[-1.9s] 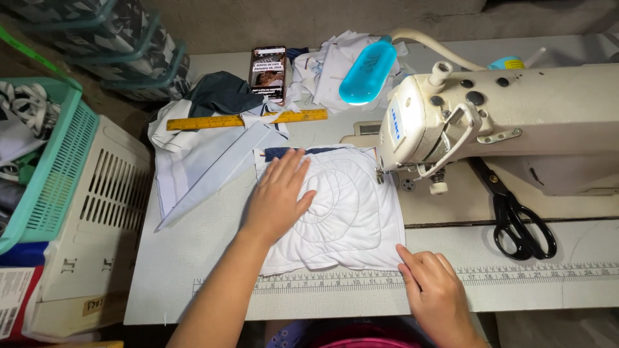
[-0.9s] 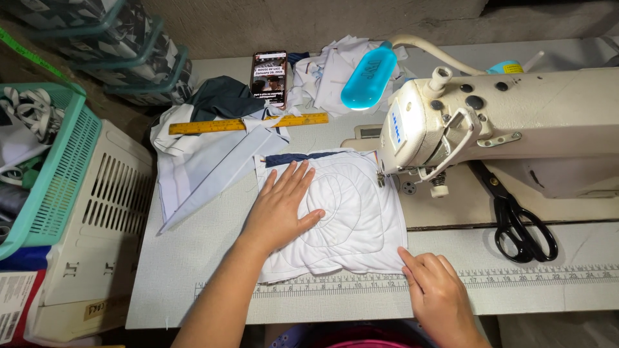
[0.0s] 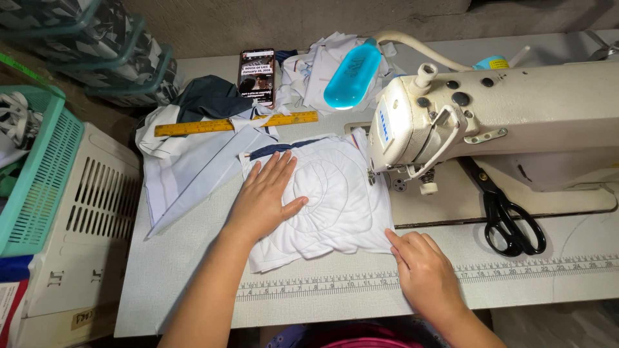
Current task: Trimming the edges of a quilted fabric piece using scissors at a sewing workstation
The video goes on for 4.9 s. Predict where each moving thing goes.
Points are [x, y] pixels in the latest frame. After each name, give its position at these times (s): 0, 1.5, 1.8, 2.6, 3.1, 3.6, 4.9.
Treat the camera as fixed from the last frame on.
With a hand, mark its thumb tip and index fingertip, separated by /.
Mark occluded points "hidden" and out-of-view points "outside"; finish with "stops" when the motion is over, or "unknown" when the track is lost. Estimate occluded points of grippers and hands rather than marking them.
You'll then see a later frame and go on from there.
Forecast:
white quilted fabric square: [319, 201] [297, 190] [315, 228] [326, 242] [325, 250] [321, 249] [326, 245]
black tailor scissors: [496, 199] [496, 199] [496, 199] [496, 199] [496, 199] [496, 199] [428, 253]
left hand: [304, 199]/[293, 158] [298, 219]/[319, 197] [322, 273]/[336, 242] [344, 254]/[335, 219] [336, 241]/[328, 199] [330, 198]/[333, 183] [340, 165]/[345, 168]
right hand: [395, 252]/[386, 230] [426, 165]/[410, 167] [418, 187]/[418, 158] [441, 268]/[423, 252] [405, 275]/[401, 258] [502, 248]/[503, 231] [455, 307]/[455, 281]

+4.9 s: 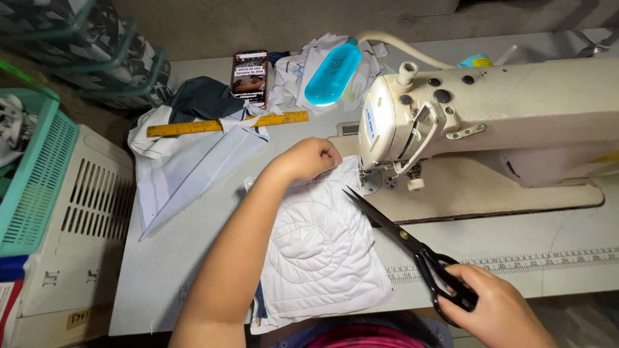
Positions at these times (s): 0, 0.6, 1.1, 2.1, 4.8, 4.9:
white quilted fabric square: [317, 242] [315, 244] [312, 248] [314, 242] [272, 240] [272, 240]
black tailor scissors: [418, 248] [399, 233] [452, 259] [466, 189] stops
left hand: [331, 163]/[336, 166] [312, 194]/[313, 173] [307, 197]/[311, 177] [307, 196]/[310, 178] [253, 206]/[252, 189] [253, 206]/[251, 189]
right hand: [445, 302]/[445, 276] [417, 279]/[427, 256] [480, 309]/[477, 280] unknown

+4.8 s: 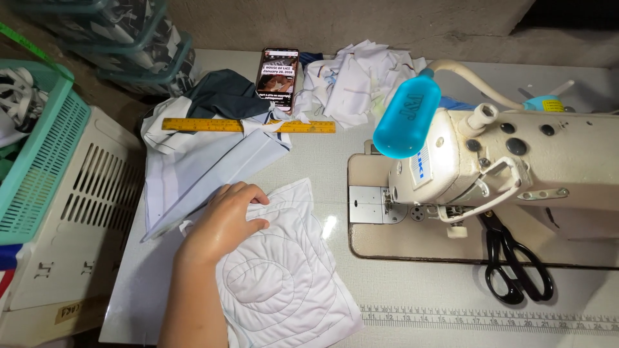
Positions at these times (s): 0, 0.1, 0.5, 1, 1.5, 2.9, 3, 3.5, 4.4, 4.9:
white quilted fabric square: [279, 266] [278, 267] [279, 265] [277, 274] [272, 283] [268, 298] [269, 298] [264, 294] stops
black tailor scissors: [499, 236] [499, 236] [499, 236] [499, 236] [497, 243] [355, 264] [353, 262] [428, 296] [504, 246] [501, 246]
left hand: [262, 228]/[263, 207] [262, 228]/[263, 207] [263, 229]/[263, 207] [278, 200]/[283, 198] [263, 204]/[274, 213] [276, 213]/[278, 219] [276, 213]/[277, 219] [278, 197]/[280, 202] [356, 233]/[359, 216] [351, 218]/[358, 200]

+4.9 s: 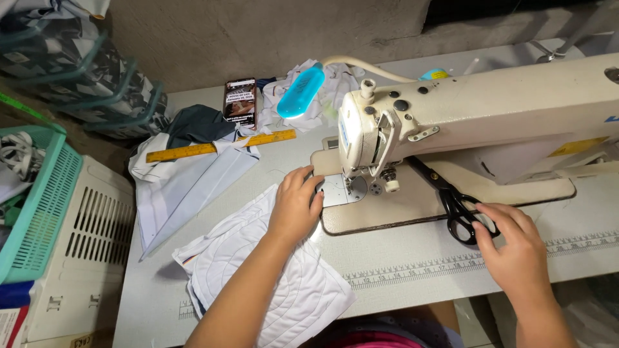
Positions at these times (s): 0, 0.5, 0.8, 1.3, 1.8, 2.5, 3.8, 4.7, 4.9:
white quilted fabric square: [263, 271] [263, 271] [263, 271] [263, 271] [263, 271] [263, 271] [263, 271] [253, 277] [250, 285]
metal slide plate: [334, 190] [334, 190] [334, 190] [333, 192] [331, 190] [332, 191] [311, 195] stops
left hand: [320, 194]/[323, 179] [318, 194]/[324, 183] [317, 193]/[323, 182] [311, 193]/[321, 181] [305, 195]/[318, 186] [310, 188]/[320, 190] [272, 294]/[299, 274] [178, 268]/[164, 268] [174, 270]/[181, 252]
right hand: [479, 224]/[477, 207] [482, 231]/[479, 218] [486, 235]/[476, 225] [487, 239]/[473, 228] [490, 237]/[474, 227] [487, 237]/[472, 228] [490, 239]/[475, 228] [495, 243]/[482, 228] [436, 273]/[426, 260]

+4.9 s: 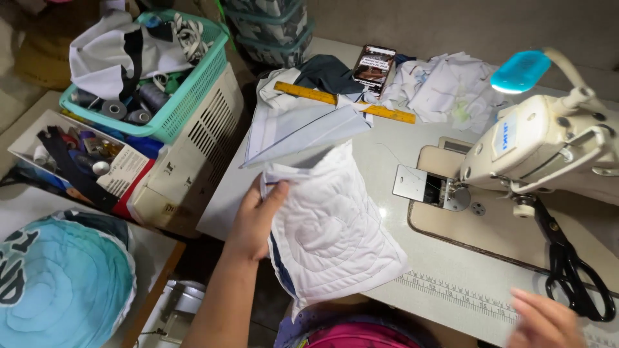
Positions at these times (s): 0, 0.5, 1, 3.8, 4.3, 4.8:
white quilted fabric square: [331, 230] [359, 303] [352, 238] [362, 233] stops
black tailor scissors: [562, 248] [562, 248] [562, 248] [487, 297] [385, 211] [394, 212]
left hand: [284, 184]/[288, 173] [332, 257]/[344, 260] [283, 235]/[308, 236] [304, 169]/[305, 169] stops
right hand: [519, 314]/[517, 296] [414, 320]/[381, 284] [441, 248]/[447, 242] outside/[496, 304] [407, 257]/[414, 232] [417, 263]/[424, 234]

